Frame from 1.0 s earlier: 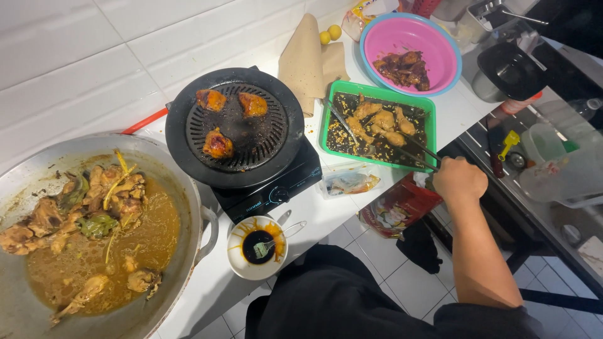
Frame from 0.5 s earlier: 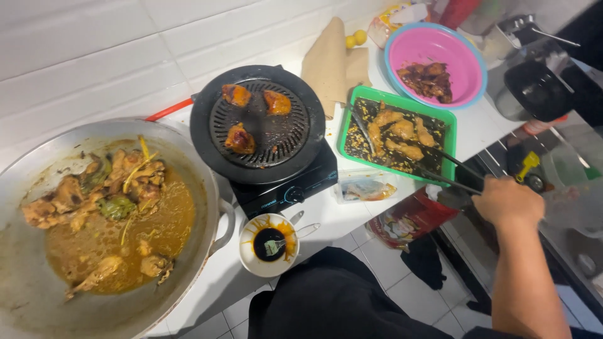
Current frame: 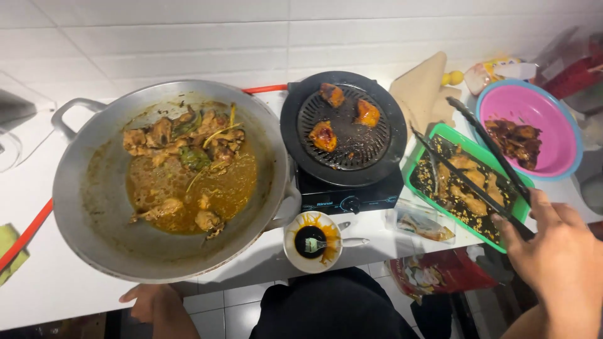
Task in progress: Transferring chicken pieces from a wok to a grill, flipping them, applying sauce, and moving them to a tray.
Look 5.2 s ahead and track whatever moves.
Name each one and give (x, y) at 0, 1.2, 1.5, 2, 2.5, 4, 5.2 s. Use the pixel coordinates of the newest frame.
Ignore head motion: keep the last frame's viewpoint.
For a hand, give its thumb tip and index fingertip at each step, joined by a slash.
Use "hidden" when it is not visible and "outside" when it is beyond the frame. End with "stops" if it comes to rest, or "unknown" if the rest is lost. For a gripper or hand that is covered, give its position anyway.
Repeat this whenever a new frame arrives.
black tongs: (482, 174) (408, 159) (401, 147) (401, 158) (400, 152) (413, 130) (371, 159)
glazed chicken piece: (367, 113) (360, 119) (349, 111) (352, 120) stops
glazed chicken piece: (332, 94) (332, 94) (332, 94) (332, 94) (332, 94) (353, 98) (344, 109)
left hand: (119, 301)/(142, 306) (126, 302)/(152, 302) stops
right hand: (496, 221)/(532, 192) (428, 191)/(430, 187) (416, 180)/(429, 169) (419, 193)/(437, 167) (422, 187)/(438, 165) (435, 149)/(437, 163) (398, 195)/(412, 156)

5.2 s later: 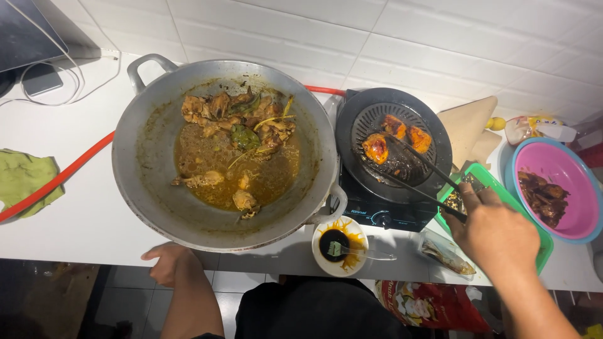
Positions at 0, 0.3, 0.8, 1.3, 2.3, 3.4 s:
black tongs: (424, 179) (421, 181) (444, 209) (436, 203) (434, 211) (424, 214)
glazed chicken piece: (375, 148) (375, 148) (399, 154) (397, 144) (400, 159) (379, 164)
right hand: (446, 219)/(466, 185) (442, 216)/(459, 194) (461, 236)/(456, 247) (454, 217)/(431, 226) (447, 252)/(465, 240) (440, 256)/(450, 241)

